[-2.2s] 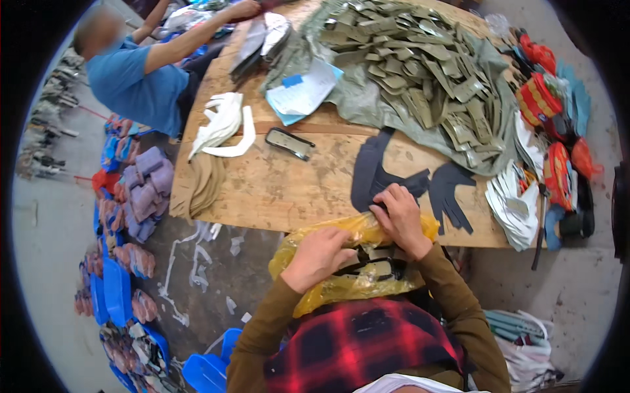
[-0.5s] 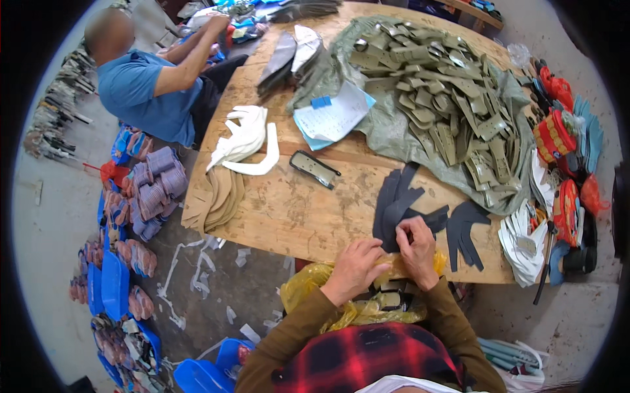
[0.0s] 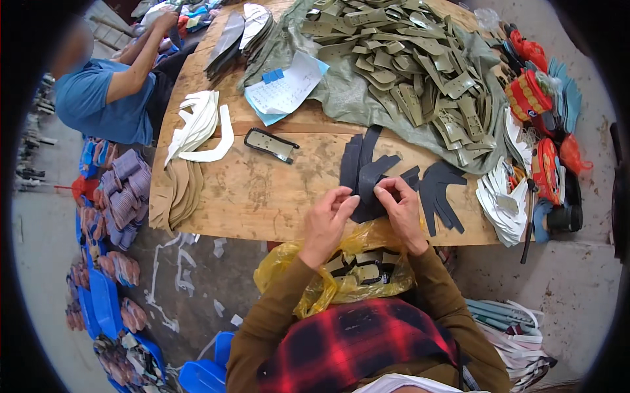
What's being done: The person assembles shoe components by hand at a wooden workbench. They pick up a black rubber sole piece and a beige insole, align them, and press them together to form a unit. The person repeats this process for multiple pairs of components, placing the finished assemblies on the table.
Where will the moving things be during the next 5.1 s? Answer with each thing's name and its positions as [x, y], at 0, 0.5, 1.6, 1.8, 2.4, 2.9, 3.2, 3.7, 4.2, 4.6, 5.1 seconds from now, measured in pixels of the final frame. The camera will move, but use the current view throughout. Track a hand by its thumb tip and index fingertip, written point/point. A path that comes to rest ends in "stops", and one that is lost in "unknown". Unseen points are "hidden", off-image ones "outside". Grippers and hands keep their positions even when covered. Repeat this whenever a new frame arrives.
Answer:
black V-shaped rubber strip: [370, 187] [364, 181] [307, 191] [301, 213] [325, 225] [316, 228] [318, 231] [320, 226] [321, 224] [312, 210] [324, 241]
olive-beige insole piece: hidden hidden [413, 106] [414, 119] [423, 108] [380, 195] [369, 218] [363, 224] [363, 224] [359, 243] [348, 253]
left hand: [353, 199]/[349, 193] [356, 188]/[346, 187] [290, 197]/[302, 185] [277, 204]/[293, 193] [305, 215]/[325, 203] [320, 221]/[339, 209] [314, 220]/[342, 213] [319, 221]/[349, 212] [321, 220]/[350, 211] [322, 217]/[346, 216] [326, 242]/[327, 232]
right hand: [378, 190]/[378, 191] [380, 191]/[378, 188] [429, 117]/[428, 105] [424, 117]/[427, 106] [427, 118]/[427, 117] [381, 214]/[371, 185] [365, 234]/[359, 205] [361, 239]/[357, 216] [361, 238]/[358, 216] [362, 249]/[358, 233] [360, 255]/[355, 242]

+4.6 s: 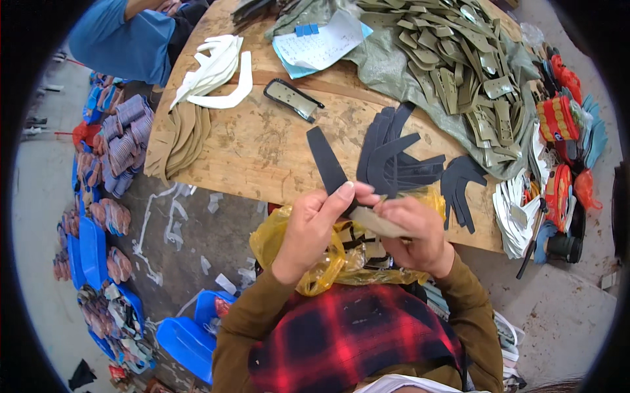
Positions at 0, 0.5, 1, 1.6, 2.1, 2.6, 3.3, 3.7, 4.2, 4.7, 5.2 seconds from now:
black V-shaped rubber strip: [333, 177] [342, 215] [333, 210] [325, 198] [334, 189] [332, 211] [342, 180] [353, 163] [330, 224] [342, 192] [349, 195]
olive-beige insole piece: [379, 223] [366, 232] [357, 217] [346, 210] [351, 198] [348, 209] [358, 196] [376, 190] [345, 214] [326, 230] [332, 220]
left hand: [344, 186]/[368, 190] [345, 216]/[347, 204] [327, 213]/[340, 199] [309, 192]/[325, 192] [314, 186]/[341, 180] [339, 170]/[342, 183] [348, 206]/[347, 202] [347, 210]/[338, 174] [337, 210]/[345, 186] [332, 228]/[328, 221] [334, 215]/[328, 206]
right hand: [379, 230]/[382, 212] [375, 236]/[375, 221] [367, 228]/[364, 210] [360, 220]/[361, 208] [355, 218]/[361, 205] [352, 229]/[349, 195] [360, 217]/[354, 189] [366, 212]/[364, 187] [361, 214]/[354, 185] [342, 196]/[334, 191] [352, 201]/[342, 189]

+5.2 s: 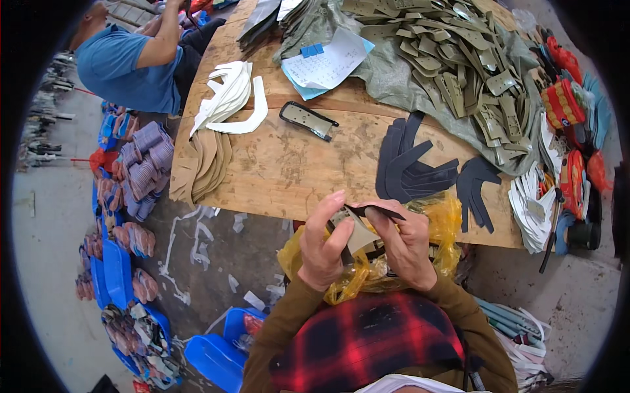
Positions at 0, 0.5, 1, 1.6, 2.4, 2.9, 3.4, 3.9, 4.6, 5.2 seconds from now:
black V-shaped rubber strip: [369, 208] [375, 207] [367, 197] [370, 213] [392, 279] [384, 285] [369, 237] [376, 196] [373, 175] [367, 182]
olive-beige insole piece: [355, 233] [361, 223] [352, 207] [361, 233] [388, 267] [385, 272] [378, 248] [381, 213] [366, 208] [362, 214]
left hand: [357, 229]/[350, 220] [350, 220]/[353, 208] [353, 206]/[356, 196] [366, 196]/[358, 209] [373, 270]/[367, 252] [370, 269]/[366, 280] [365, 246]/[368, 254] [373, 221]/[378, 225] [350, 205]/[365, 218] [351, 215]/[379, 226]
right hand: [372, 214]/[362, 203] [384, 211]/[371, 206] [380, 201]/[365, 203] [378, 191]/[376, 201] [381, 258]/[384, 249] [381, 252]/[384, 247] [386, 216]/[388, 222] [400, 166]/[374, 182] [367, 180]/[348, 184] [358, 189]/[362, 188]

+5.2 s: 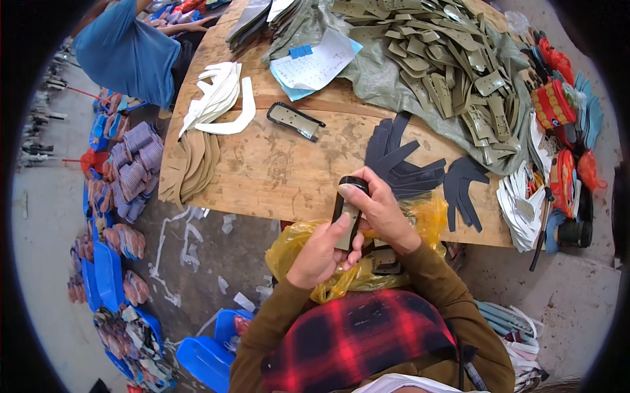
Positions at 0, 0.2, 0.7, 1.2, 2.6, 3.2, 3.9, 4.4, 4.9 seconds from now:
yellow plastic bag: [356, 263] [356, 263] [356, 263] [356, 263] [341, 263] [254, 343] [223, 263] [275, 250] [269, 246]
black V-shaped rubber strip: [352, 182] [349, 184] [333, 184] [255, 168] [365, 201] hidden hidden hidden hidden
olive-beige insole piece: [348, 214] [346, 210] [333, 213] [270, 187] [370, 221] hidden hidden hidden hidden
black-edged beige insole assembly: [295, 122] [295, 122] [295, 122] [289, 119] [401, 230] hidden hidden hidden hidden
left hand: [337, 215]/[365, 226] [345, 220]/[361, 229] [313, 211]/[344, 226] [265, 194]/[286, 180] [336, 309]/[326, 292] outside/[123, 365] [177, 286]/[201, 276] [267, 275]/[274, 275] [247, 267]/[247, 261]
right hand: [343, 189]/[347, 188] [343, 208]/[341, 195] [336, 217]/[341, 173] [292, 124]/[302, 115] [386, 245]/[383, 229] [365, 308]/[361, 271] [270, 264]/[262, 255] [368, 261]/[365, 253] [365, 262]/[365, 253]

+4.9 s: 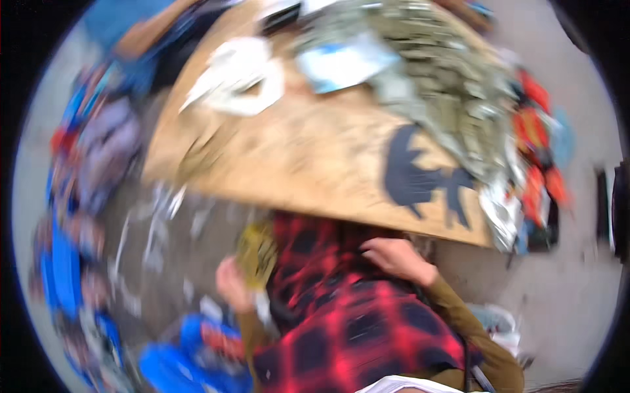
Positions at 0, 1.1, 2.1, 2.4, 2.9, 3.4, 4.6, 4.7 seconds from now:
black V-shaped rubber strip: hidden [383, 178] [386, 188] [376, 121] [387, 110] [387, 114] stops
left hand: [230, 272]/[230, 265] [348, 227]/[340, 210] [373, 176]/[380, 173] [371, 120]/[382, 117] [379, 108]/[391, 109] [380, 108]/[394, 112] stops
right hand: [368, 255]/[366, 247] [385, 201]/[395, 194] [425, 203]/[424, 201] [425, 168]/[421, 172] [417, 139]/[413, 142] [416, 126]/[410, 128] [382, 142]/[377, 145] [379, 142]/[375, 145]

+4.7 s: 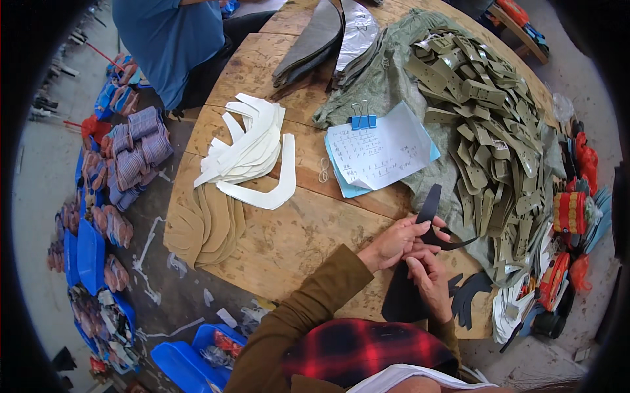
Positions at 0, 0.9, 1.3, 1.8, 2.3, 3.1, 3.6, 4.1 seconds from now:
black V-shaped rubber strip: [431, 228] [428, 224] [427, 223] [422, 229] [414, 248] [389, 309] [385, 305] [387, 300]
olive-beige insole piece: hidden hidden hidden hidden [531, 180] [437, 320] [421, 324] [421, 319]
right hand: [411, 259]/[407, 259] [411, 256]/[406, 256] [409, 259]/[405, 265] [532, 182]/[536, 178] [526, 190]/[541, 189] [428, 330]/[431, 316] [409, 330]/[419, 320] [411, 325]/[421, 315]

